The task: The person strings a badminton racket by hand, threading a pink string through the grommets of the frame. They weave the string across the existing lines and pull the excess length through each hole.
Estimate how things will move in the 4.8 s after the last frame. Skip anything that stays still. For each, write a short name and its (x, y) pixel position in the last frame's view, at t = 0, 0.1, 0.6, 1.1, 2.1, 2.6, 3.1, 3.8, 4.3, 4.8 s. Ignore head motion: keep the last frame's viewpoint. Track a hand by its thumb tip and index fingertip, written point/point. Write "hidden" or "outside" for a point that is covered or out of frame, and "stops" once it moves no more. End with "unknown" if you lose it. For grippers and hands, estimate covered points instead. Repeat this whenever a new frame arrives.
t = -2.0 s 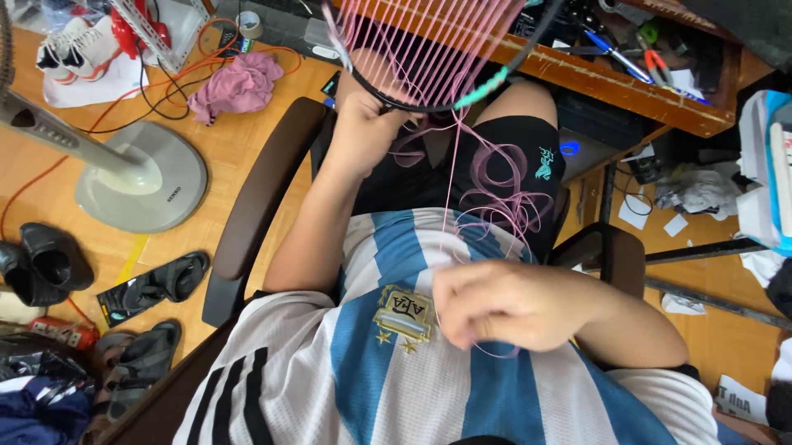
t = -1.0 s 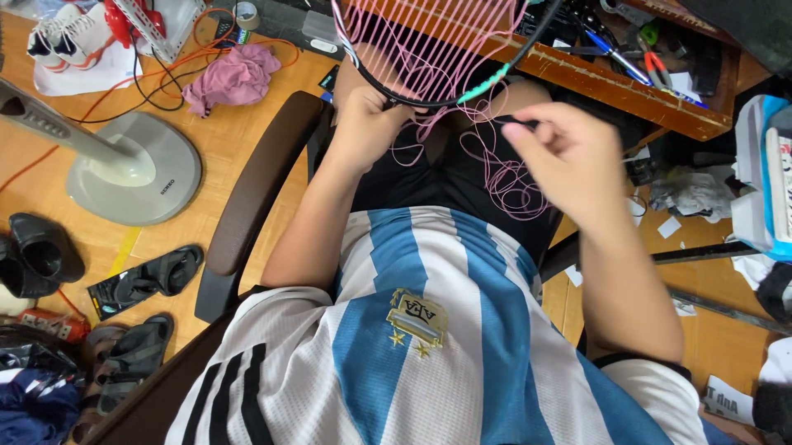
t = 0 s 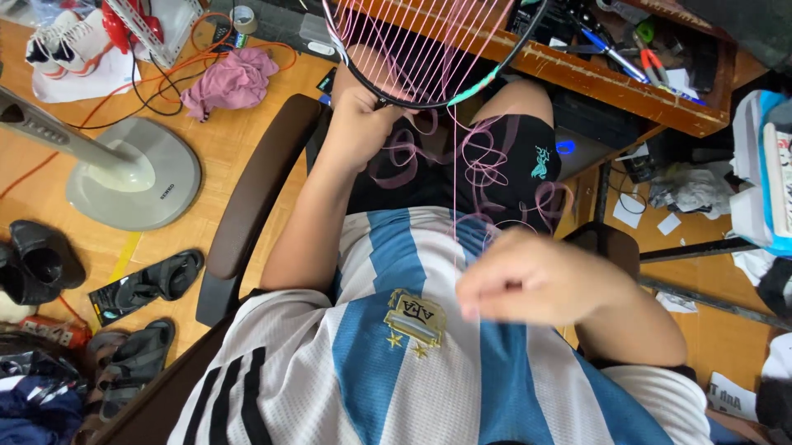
badminton racket: (429, 25) (419, 18) (420, 17) (461, 24) (384, 18) (440, 27) (461, 28) (480, 36) (462, 30) (433, 24)
pink racket string: (483, 173) (475, 185) (488, 196) (477, 173) (460, 191) (456, 179) (448, 169) (455, 165) (457, 190) (468, 184)
left hand: (406, 107)/(415, 104) (396, 97)/(406, 90) (403, 95)/(412, 89) (428, 120)/(437, 113) (377, 92)/(385, 89) (412, 116)/(421, 112) (425, 119)/(434, 114) (419, 127)/(428, 124) (411, 120)/(420, 115) (407, 110)/(414, 109)
right hand: (473, 316)/(469, 318) (500, 375)/(495, 381) outside/(605, 424) (494, 140)/(493, 130) (552, 409)/(537, 396) (535, 196)/(545, 192) (470, 145)/(467, 146) (444, 202)/(459, 207) (439, 289)/(468, 284) (532, 191)/(551, 186)

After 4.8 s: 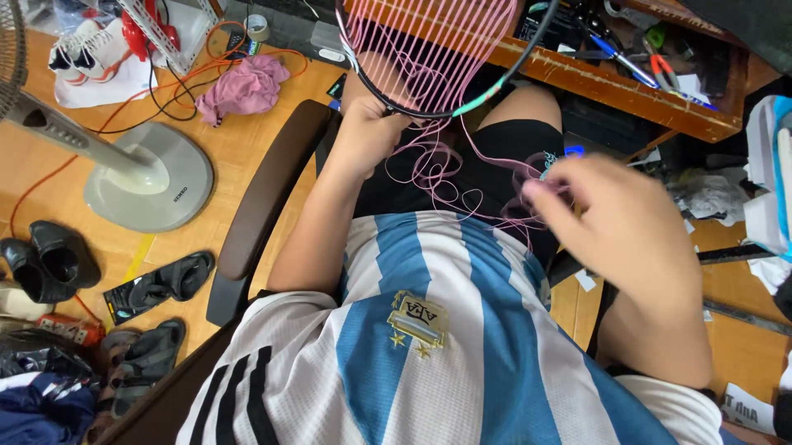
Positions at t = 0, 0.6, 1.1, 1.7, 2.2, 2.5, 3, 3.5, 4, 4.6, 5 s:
badminton racket: (436, 31) (470, 35) (422, 23) (434, 27) (452, 36) (451, 39) (467, 46) (496, 51) (486, 48) (464, 44) (474, 46)
pink racket string: (470, 185) (453, 170) (488, 176) (473, 156) (461, 159) (482, 179) (486, 183) (494, 197) (503, 200) (489, 175) (481, 157)
left hand: (410, 114)/(418, 113) (426, 126)/(437, 115) (398, 107)/(414, 80) (408, 114)/(425, 94) (409, 125)/(430, 94) (418, 124)/(430, 99) (429, 131)/(425, 131) (437, 140)/(441, 139) (428, 129)/(436, 133) (428, 122)/(432, 122) (433, 125)/(439, 129)
right hand: (533, 192)/(552, 187) (476, 142)/(468, 149) (418, 251)/(425, 250) (463, 177)/(474, 164) (471, 167)/(473, 167) (496, 153)/(499, 157) (495, 160)/(484, 137) (475, 171)/(462, 152) (467, 163)/(457, 169) (503, 170)/(511, 144) (472, 163)/(488, 136)

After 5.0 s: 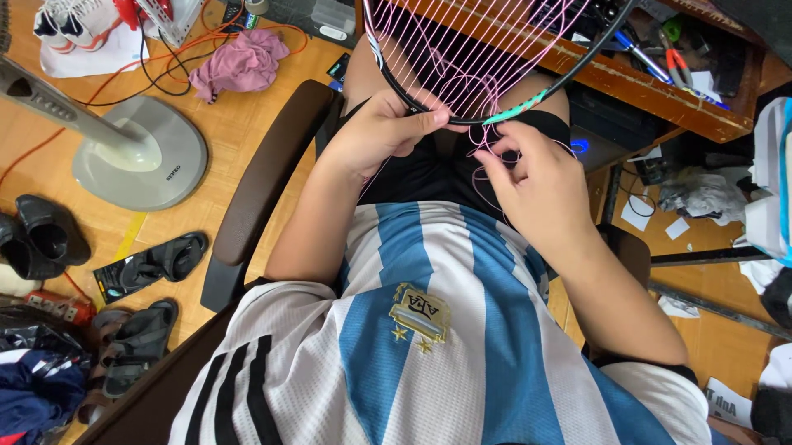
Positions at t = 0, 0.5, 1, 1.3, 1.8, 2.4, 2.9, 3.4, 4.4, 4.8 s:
badminton racket: (488, 32) (471, 27) (500, 34) (506, 40) (459, 40) (415, 17) (462, 42) (485, 46) stops
pink racket string: (489, 151) (498, 160) (482, 160) (484, 169) (478, 173) (507, 172) (486, 165) (487, 177) (473, 187) (481, 185)
left hand: (440, 115)/(446, 119) (436, 108)/(442, 112) (446, 121)/(452, 127) (451, 134)/(449, 136) (435, 143)/(424, 139) (425, 107)/(417, 102) (416, 117)/(407, 127) (469, 181)/(483, 125) (409, 145)/(409, 128) (495, 259)/(515, 236)
right hand: (479, 157)/(497, 129) (483, 218)/(486, 196) (487, 146)/(490, 141) (489, 150)/(498, 139) (485, 147)/(485, 147) (511, 127)/(512, 137) (500, 159)/(502, 166) (503, 197)/(492, 203) (551, 285)/(544, 275) (506, 260)/(497, 250)

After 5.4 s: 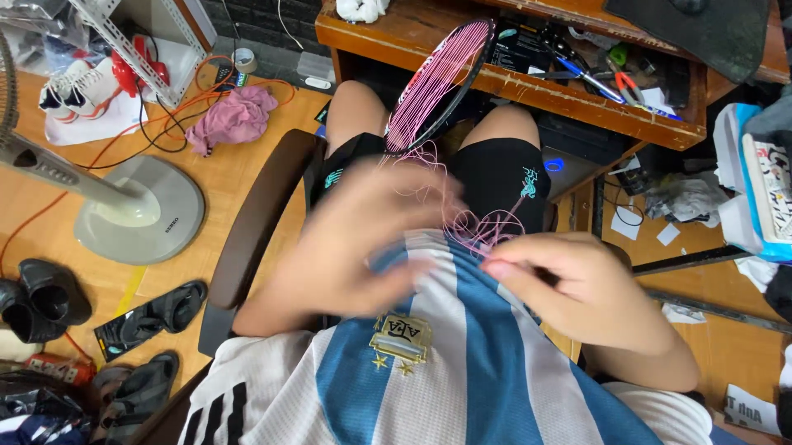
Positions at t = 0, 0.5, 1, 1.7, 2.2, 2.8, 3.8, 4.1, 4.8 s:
pink racket string: (476, 226) (440, 207) (453, 203) (463, 200) (453, 205) (471, 209) (464, 212) (462, 205) (454, 202)
left hand: (424, 268)/(446, 215) (344, 155)/(339, 154) (474, 302)/(495, 269) (452, 297)/(466, 258) (328, 142)/(331, 138) (444, 255)/(460, 246) (403, 234)/(403, 235) (332, 196)/(322, 182) (328, 157)/(335, 156)
right hand: (501, 274)/(493, 265) (523, 294)/(517, 286) (482, 289)/(478, 281) (493, 289)/(489, 277) (527, 292)/(522, 283) (495, 294)/(492, 288) (508, 296)/(504, 288) (548, 292)/(543, 287) (543, 303)/(538, 300)

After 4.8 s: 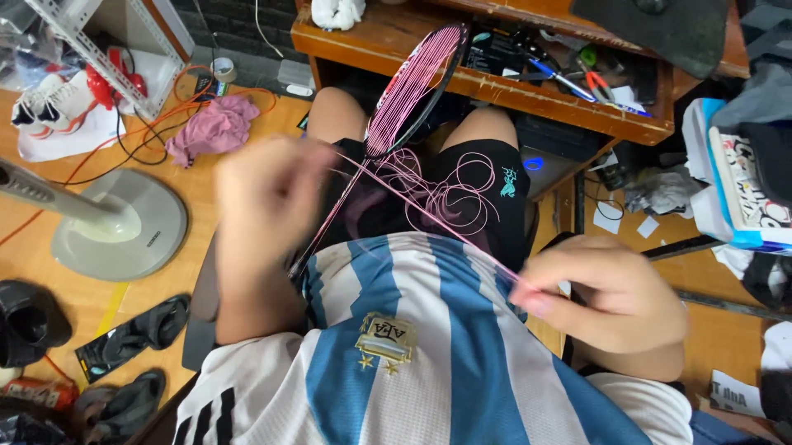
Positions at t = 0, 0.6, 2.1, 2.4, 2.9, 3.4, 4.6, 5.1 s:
pink racket string: (443, 200) (456, 195) (475, 222) (479, 217) (480, 217) (490, 219) (475, 204) (472, 208)
left hand: (317, 157)/(325, 157) (485, 297)/(504, 258) (282, 127)/(276, 124) (452, 317)/(481, 260) (300, 122)/(297, 128) (451, 269)/(466, 215) (456, 292)/(476, 256) (344, 154)/(343, 156)
right hand: (532, 299)/(527, 296) (492, 290)/(484, 281) (551, 306)/(545, 292) (492, 297)/(486, 288) (547, 292)/(543, 276) (498, 281)/(494, 268) (476, 284)/(474, 273) (499, 272)/(501, 257)

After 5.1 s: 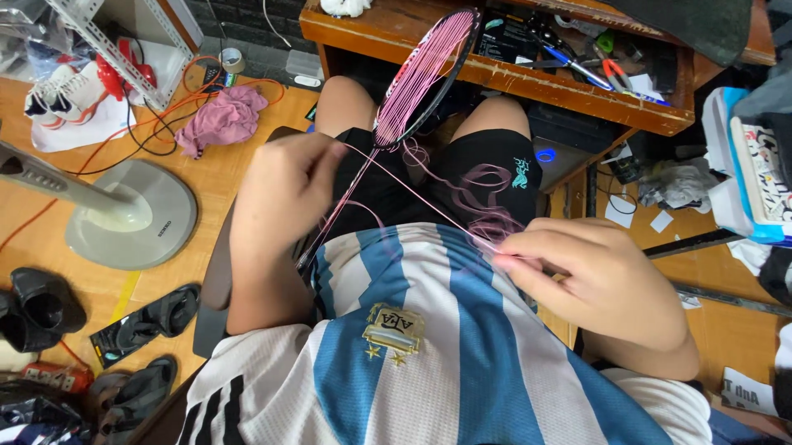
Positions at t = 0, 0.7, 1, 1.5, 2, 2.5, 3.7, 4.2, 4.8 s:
badminton racket: (426, 78) (426, 78) (426, 78) (426, 78) (426, 78) (426, 78) (426, 78) (431, 84) (457, 52)
pink racket string: (470, 204) (466, 207) (464, 200) (474, 201) (473, 206) (456, 184) (483, 210) (434, 164) (452, 158)
left hand: (342, 151)/(341, 153) (431, 236)/(439, 230) (316, 132)/(316, 121) (453, 274)/(465, 236) (387, 166)/(394, 158) (470, 266)/(485, 229) (447, 236)/(434, 238) (393, 173)/(364, 161) (398, 143)/(393, 159)
right hand: (498, 268)/(500, 253) (482, 275)/(484, 260) (525, 253)/(529, 238) (486, 257)/(489, 245) (526, 279)/(506, 272) (481, 246)/(460, 239) (597, 159)/(547, 171) (422, 172)/(430, 157) (430, 182)/(444, 199)

